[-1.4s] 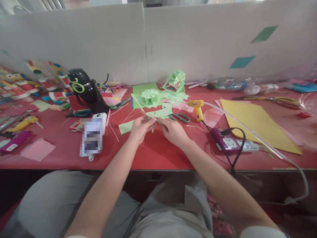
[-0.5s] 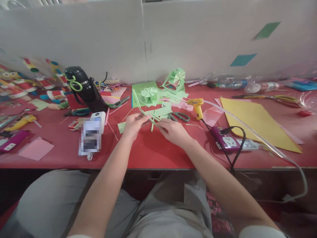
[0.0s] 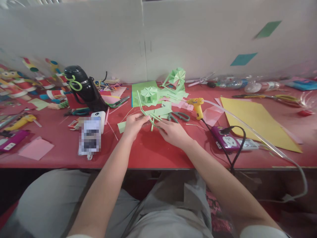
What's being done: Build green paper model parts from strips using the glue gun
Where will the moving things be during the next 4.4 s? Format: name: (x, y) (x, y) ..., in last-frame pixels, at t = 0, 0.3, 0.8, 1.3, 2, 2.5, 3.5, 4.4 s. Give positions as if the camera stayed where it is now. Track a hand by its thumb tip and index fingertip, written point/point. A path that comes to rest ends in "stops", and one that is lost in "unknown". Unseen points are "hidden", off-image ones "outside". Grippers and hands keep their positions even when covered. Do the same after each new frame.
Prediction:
long green paper strip: (142, 110) (145, 110) (148, 107) (133, 100) (139, 104) (153, 129) (150, 136) (157, 135)
bunch of green paper tubes: (156, 119) (156, 119) (156, 118) (157, 117) (157, 118) (165, 125) stops
left hand: (151, 116)/(150, 116) (152, 117)/(152, 116) (153, 118)/(153, 116) (139, 113)/(135, 107) (147, 113)/(147, 111) (155, 120)/(155, 117) (158, 117)/(158, 119) (158, 115)/(156, 113)
right hand: (161, 129)/(155, 127) (162, 129)/(154, 130) (156, 133)/(154, 131) (165, 120)/(161, 120) (157, 129)/(152, 127) (159, 116)/(158, 116) (159, 116)/(156, 116) (161, 120)/(152, 118)

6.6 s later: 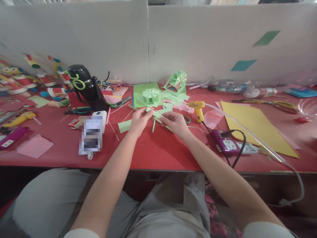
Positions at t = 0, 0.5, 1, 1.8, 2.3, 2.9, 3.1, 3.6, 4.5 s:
long green paper strip: (157, 115) (157, 115) (157, 116) (159, 118) (158, 118) (158, 115) (157, 113) (158, 114) (148, 108)
single green paper tube: hidden (146, 122) (139, 133) (137, 136) (137, 136) (137, 136) (137, 136) (137, 136) hidden
left hand: (155, 110)/(154, 109) (152, 110)/(149, 109) (153, 112)/(149, 114) (156, 120)/(154, 119) (160, 121)/(157, 121) (156, 114)/(155, 114) (157, 118)/(156, 113) (148, 108)/(146, 109) (158, 115)/(158, 117)
right hand: (160, 117)/(162, 117) (161, 116)/(161, 118) (163, 118)/(163, 122) (164, 119)/(167, 122) (161, 120)/(162, 122) (161, 119)/(160, 113) (163, 116)/(163, 113) (165, 113)/(168, 111) (159, 122)/(160, 118)

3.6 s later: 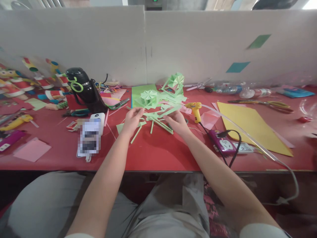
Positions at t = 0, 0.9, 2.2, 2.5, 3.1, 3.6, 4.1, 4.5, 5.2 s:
long green paper strip: (156, 116) (146, 110) (156, 106) (159, 107) (165, 106) (171, 108) (173, 108) (174, 108) (166, 117)
left hand: (145, 109)/(144, 110) (156, 116)/(156, 119) (158, 121)/(158, 118) (160, 125)/(157, 121) (163, 125)/(159, 129) (164, 129)/(160, 134) (162, 127)/(157, 133) (163, 126)/(160, 132) (159, 124)/(160, 123)
right hand: (163, 115)/(165, 113) (157, 123)/(158, 119) (157, 119)/(160, 122) (157, 122)/(160, 118) (159, 118)/(163, 122) (165, 111)/(166, 117) (168, 110)/(167, 115) (170, 108)/(170, 110) (172, 110)/(166, 105)

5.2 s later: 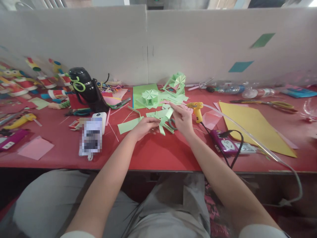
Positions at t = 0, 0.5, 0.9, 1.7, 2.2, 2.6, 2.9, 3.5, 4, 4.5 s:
long green paper strip: (167, 116) (161, 124) (158, 130) (161, 133) (161, 133) (164, 128) (153, 112) (140, 107) (138, 112) (131, 112)
green-handled scissors: (172, 122) (172, 122) (172, 122) (172, 122) (172, 122) (172, 122) (172, 122) (177, 119) (178, 121) (167, 125)
left hand: (160, 124)/(161, 123) (159, 125)/(162, 124) (164, 125)/(160, 128) (163, 129)/(160, 130) (163, 130)/(161, 132) (164, 131)/(166, 128) (154, 114)/(152, 115) (149, 113)/(145, 112) (149, 111)/(145, 111) (150, 110)/(147, 112)
right hand: (173, 110)/(167, 105) (167, 113)/(166, 103) (165, 114)/(167, 103) (171, 110)/(170, 115) (169, 110)/(168, 115) (174, 107)/(171, 110) (172, 113)/(172, 111) (178, 123)/(183, 124) (172, 126)/(178, 122) (165, 131)/(172, 129)

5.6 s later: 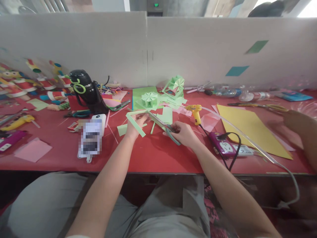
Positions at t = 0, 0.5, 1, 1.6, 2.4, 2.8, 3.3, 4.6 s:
long green paper strip: (131, 118) (131, 118) (131, 117) (129, 118) (126, 119) (126, 122) (129, 123) (130, 124)

